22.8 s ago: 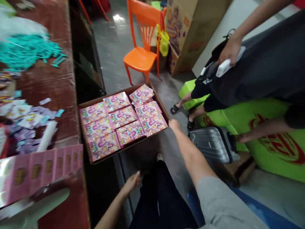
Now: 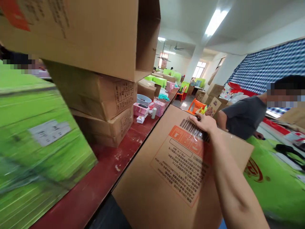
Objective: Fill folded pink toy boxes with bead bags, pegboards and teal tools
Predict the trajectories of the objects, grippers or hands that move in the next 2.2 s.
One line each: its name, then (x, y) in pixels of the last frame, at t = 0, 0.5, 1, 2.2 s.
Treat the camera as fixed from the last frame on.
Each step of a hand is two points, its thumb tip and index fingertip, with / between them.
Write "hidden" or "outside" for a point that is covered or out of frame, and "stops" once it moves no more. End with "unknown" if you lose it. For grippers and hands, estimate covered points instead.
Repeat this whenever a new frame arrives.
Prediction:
empty cardboard carton with orange label: (179, 175) (176, 137) (173, 129) (178, 122)
right hand: (189, 116)/(194, 116) (191, 108)/(194, 111) (187, 122)/(188, 122) (180, 127)/(179, 129)

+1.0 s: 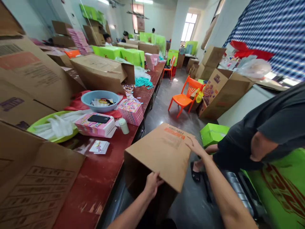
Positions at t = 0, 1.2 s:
empty cardboard carton with orange label: (160, 165) (169, 126)
left hand: (161, 170)/(161, 172) (156, 138)/(150, 144)
right hand: (184, 142)/(186, 137) (173, 136)/(172, 138)

